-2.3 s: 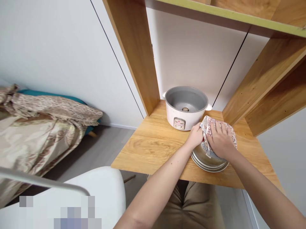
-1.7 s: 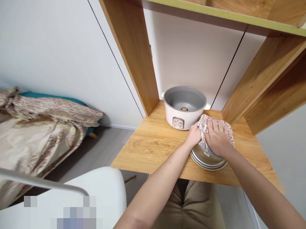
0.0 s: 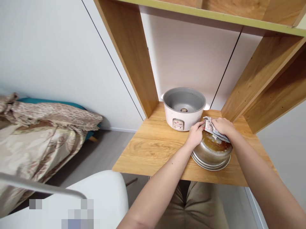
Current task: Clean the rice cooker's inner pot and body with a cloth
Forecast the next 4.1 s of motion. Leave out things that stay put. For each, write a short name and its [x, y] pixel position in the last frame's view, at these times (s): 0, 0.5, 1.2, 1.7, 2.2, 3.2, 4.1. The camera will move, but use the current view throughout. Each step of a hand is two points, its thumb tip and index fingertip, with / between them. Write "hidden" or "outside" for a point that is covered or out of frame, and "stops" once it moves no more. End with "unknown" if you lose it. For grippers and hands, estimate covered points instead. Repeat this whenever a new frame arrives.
right hand: [211, 117]/[212, 123] [203, 118]/[205, 124] [207, 118]/[208, 125] [203, 118]/[206, 124] [204, 118]/[208, 123] [215, 120]/[217, 124] [212, 122]/[215, 124]

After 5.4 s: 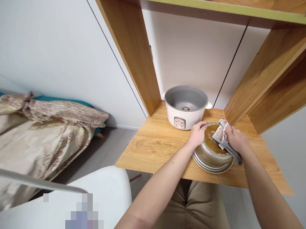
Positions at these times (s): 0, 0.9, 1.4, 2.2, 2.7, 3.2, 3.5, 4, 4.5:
patterned checkered cleaning cloth: [225, 138] [224, 138] [226, 140] [228, 140] [230, 141] stops
right hand: [227, 127]/[227, 129] [227, 126]/[226, 129] [229, 129]/[228, 130] [232, 130]/[227, 131] [234, 132]/[231, 131] unknown

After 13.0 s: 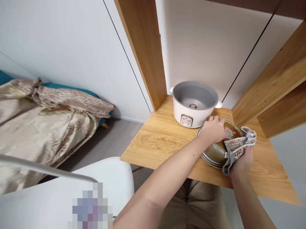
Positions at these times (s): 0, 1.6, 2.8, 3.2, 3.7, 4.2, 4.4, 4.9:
patterned checkered cleaning cloth: hidden [238, 148] [237, 150] [232, 149] [235, 150] [232, 150] [234, 151] [226, 149]

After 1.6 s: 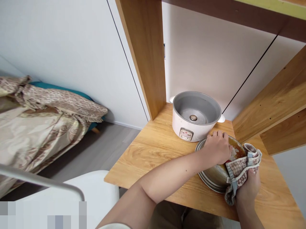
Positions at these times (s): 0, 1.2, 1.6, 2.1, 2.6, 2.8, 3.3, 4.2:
patterned checkered cleaning cloth: [242, 168] [242, 170] [236, 170] [239, 170] [236, 171] [238, 171] [230, 170] [227, 171]
right hand: [249, 167]/[246, 157] [249, 169]/[247, 160] [246, 173]/[252, 160] [247, 172]/[248, 161] [245, 173]/[251, 161] [248, 172]/[251, 161] [235, 176]/[239, 163] [213, 174]/[234, 165]

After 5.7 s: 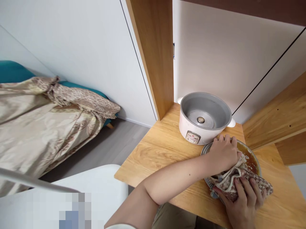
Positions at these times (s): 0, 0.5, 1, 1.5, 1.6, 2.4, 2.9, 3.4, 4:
right hand: [221, 182]/[233, 181] [229, 183]/[232, 178] [235, 183]/[234, 179] [238, 182]/[233, 179] [239, 183]/[233, 179] [226, 182]/[233, 178] [229, 182]/[233, 178] [232, 183]/[233, 179] [235, 184]/[233, 178]

